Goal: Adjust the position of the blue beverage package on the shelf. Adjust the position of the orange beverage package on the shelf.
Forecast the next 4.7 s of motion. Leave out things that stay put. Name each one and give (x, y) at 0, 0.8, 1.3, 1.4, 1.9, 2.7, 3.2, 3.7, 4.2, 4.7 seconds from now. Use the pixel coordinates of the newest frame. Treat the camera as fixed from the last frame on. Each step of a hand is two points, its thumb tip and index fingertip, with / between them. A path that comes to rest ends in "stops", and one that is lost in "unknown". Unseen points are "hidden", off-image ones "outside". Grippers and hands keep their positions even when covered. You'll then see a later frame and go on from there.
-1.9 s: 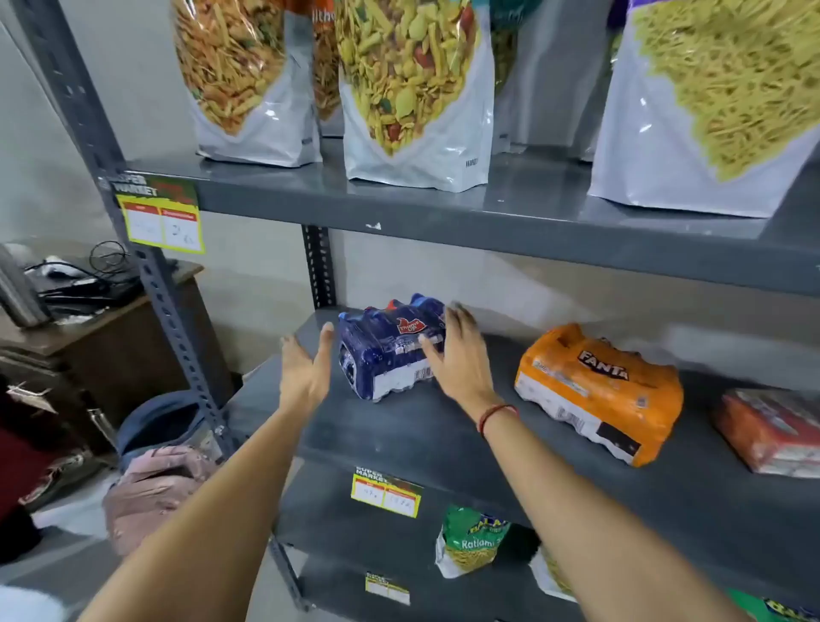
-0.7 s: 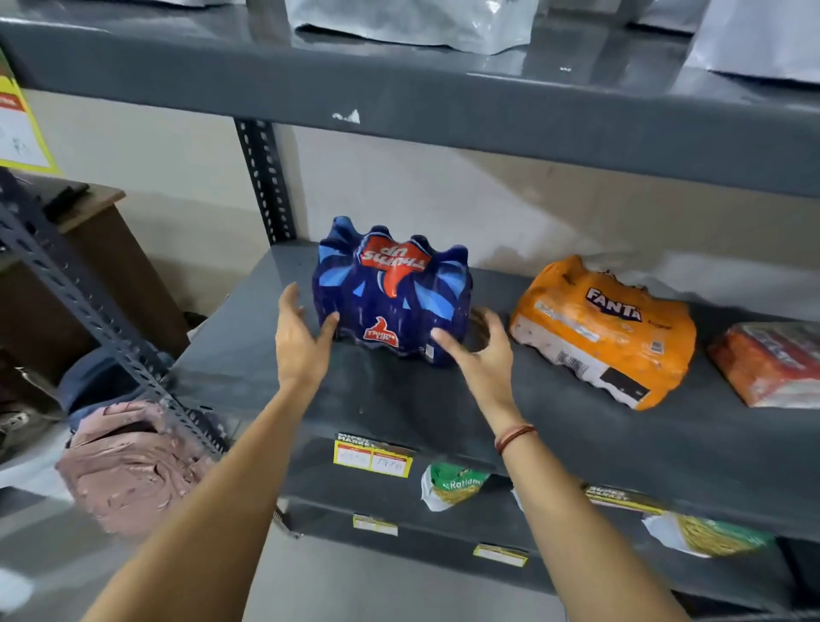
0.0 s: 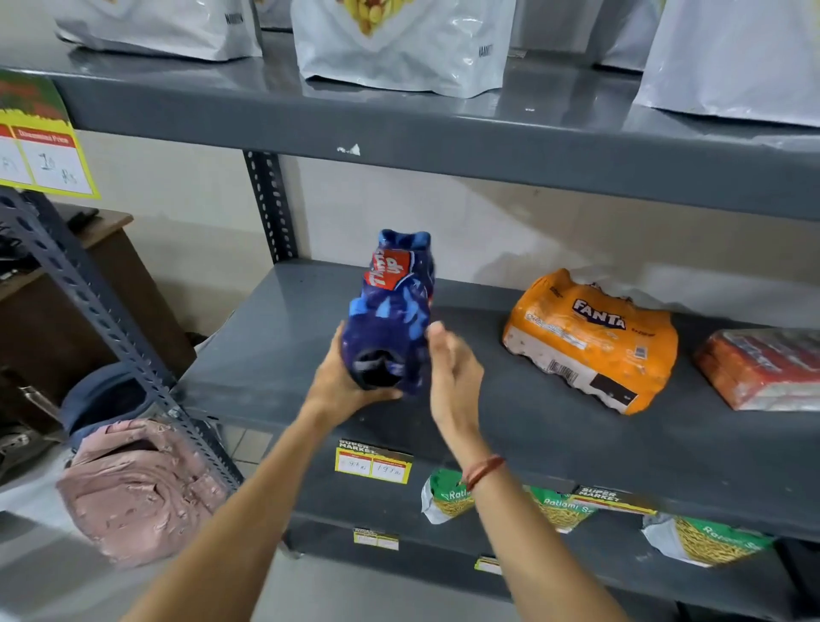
blue Thums Up bottle pack: (389, 312) (389, 310) (364, 323) (353, 328) (330, 351) (319, 348) stops
orange Fanta bottle pack: (591, 340) (591, 340) (591, 340) (591, 340) (591, 340) (591, 340) (588, 336) (586, 332) (576, 358) (587, 355)
left hand: (402, 395)/(360, 327) (339, 333)/(327, 316) (308, 336)/(299, 317) (297, 343)/(287, 324) (266, 372)/(256, 348) (427, 432)/(418, 418) (554, 303)/(511, 295) (542, 344)/(513, 328) (522, 383)/(480, 357) (616, 379)/(542, 346)
right hand: (435, 328)/(419, 354) (424, 337)/(447, 322) (397, 360)/(429, 347) (387, 368)/(421, 353) (365, 396)/(401, 377) (508, 372)/(522, 356) (637, 330)/(636, 355) (637, 364)/(650, 344) (633, 410)/(665, 374) (677, 338)/(653, 337)

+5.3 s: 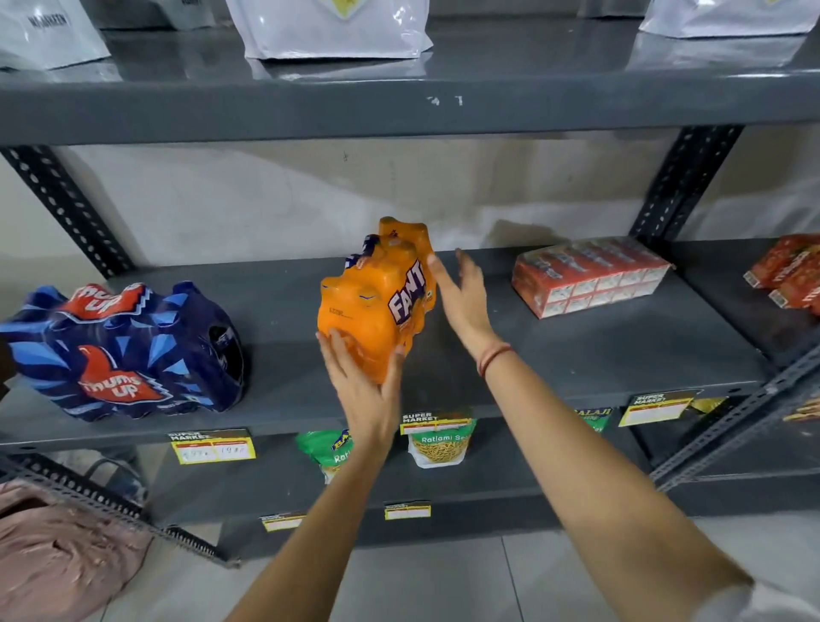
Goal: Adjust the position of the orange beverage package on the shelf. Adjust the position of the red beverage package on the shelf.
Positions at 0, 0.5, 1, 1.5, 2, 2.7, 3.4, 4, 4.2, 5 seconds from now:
orange Fanta bottle pack: (378, 298) (370, 291) (371, 314) (372, 332) (362, 334) stops
red Maaza carton pack: (591, 276) (591, 276) (591, 276) (591, 276) (591, 276) (576, 279) (582, 304) (585, 300) (578, 308) (528, 294)
left hand: (396, 347)/(334, 325) (345, 329)/(295, 291) (322, 348)/(305, 324) (316, 370)/(300, 344) (519, 359)/(520, 349) (564, 268)/(538, 281) (547, 328)/(510, 298) (554, 264)/(540, 263) (553, 308)/(551, 302) (574, 337)/(498, 317)
right hand: (430, 258)/(453, 252) (406, 282)/(431, 272) (420, 332)/(449, 306) (424, 358)/(458, 329) (550, 313)/(562, 301) (602, 253)/(635, 260) (641, 315)/(676, 300) (640, 290)/(652, 301) (637, 334)/(626, 336) (533, 241)/(567, 229)

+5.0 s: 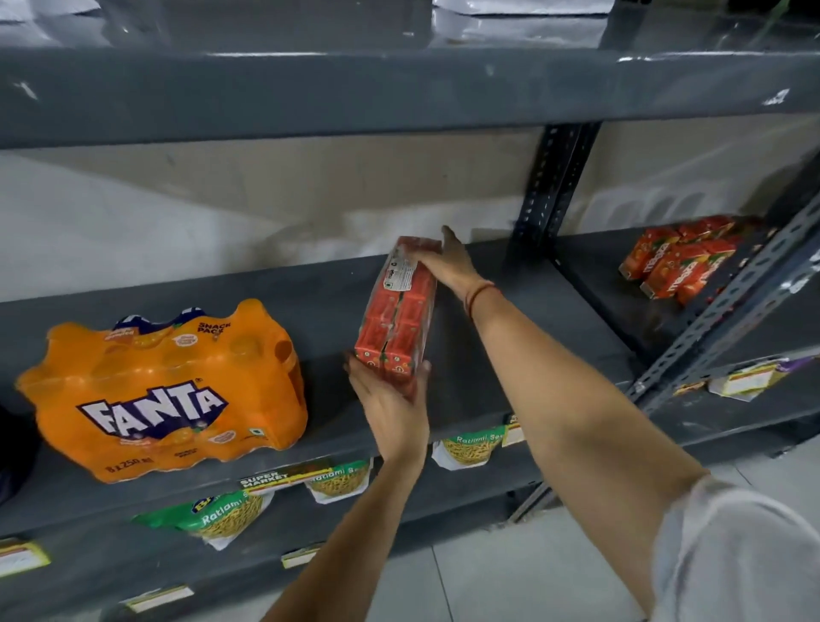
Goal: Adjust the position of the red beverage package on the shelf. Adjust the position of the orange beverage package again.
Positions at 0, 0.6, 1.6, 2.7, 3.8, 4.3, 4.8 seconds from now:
orange Fanta bottle pack: (167, 390) (167, 390) (167, 390) (167, 390) (167, 390) (181, 391) (224, 381)
red Maaza carton pack: (398, 312) (416, 306) (436, 353) (512, 340) (540, 330) stops
left hand: (434, 363)/(353, 347) (362, 330)/(349, 323) (368, 411)/(351, 389) (466, 394)/(444, 378) (409, 402)/(389, 362) (93, 431)/(38, 409) (144, 427)/(106, 406)
right hand: (396, 252)/(439, 234) (466, 280)/(490, 290) (510, 341)/(511, 366) (588, 357)/(590, 340) (580, 386)/(596, 374) (222, 399)/(273, 354) (270, 390)/(317, 351)

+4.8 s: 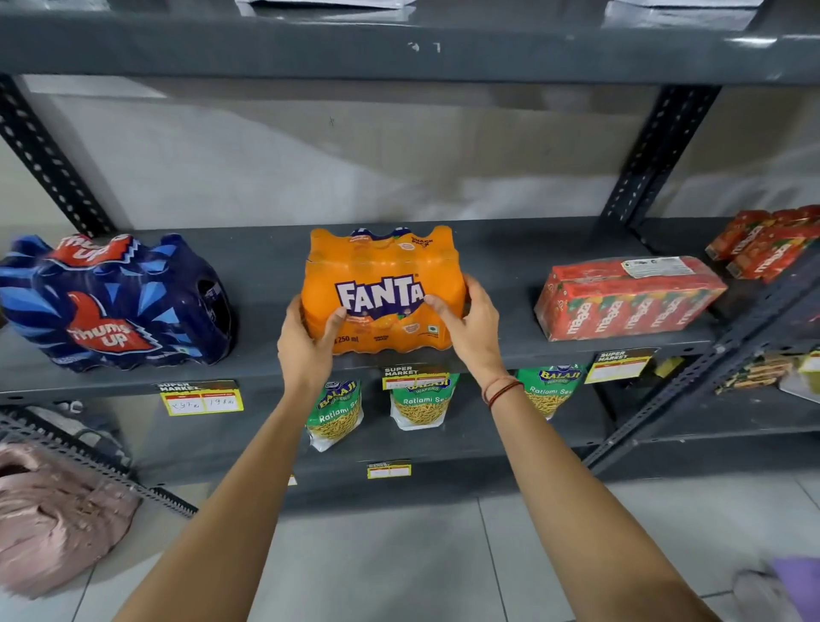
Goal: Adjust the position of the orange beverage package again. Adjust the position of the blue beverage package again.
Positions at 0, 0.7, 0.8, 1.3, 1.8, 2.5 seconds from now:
blue Thums Up bottle pack: (115, 303) (115, 303) (115, 303) (115, 303) (115, 303) (148, 302)
orange Fanta bottle pack: (383, 290) (419, 290) (419, 290) (418, 291) stops
left hand: (345, 305)/(308, 293) (376, 311)/(340, 291) (371, 315)/(342, 293) (346, 321)/(326, 300) (34, 347)/(18, 345) (80, 325)/(75, 323)
right hand: (428, 294)/(455, 274) (466, 296)/(493, 275) (466, 296)/(493, 275) (465, 293)/(495, 274) (214, 313)/(232, 289) (202, 343)/(234, 313)

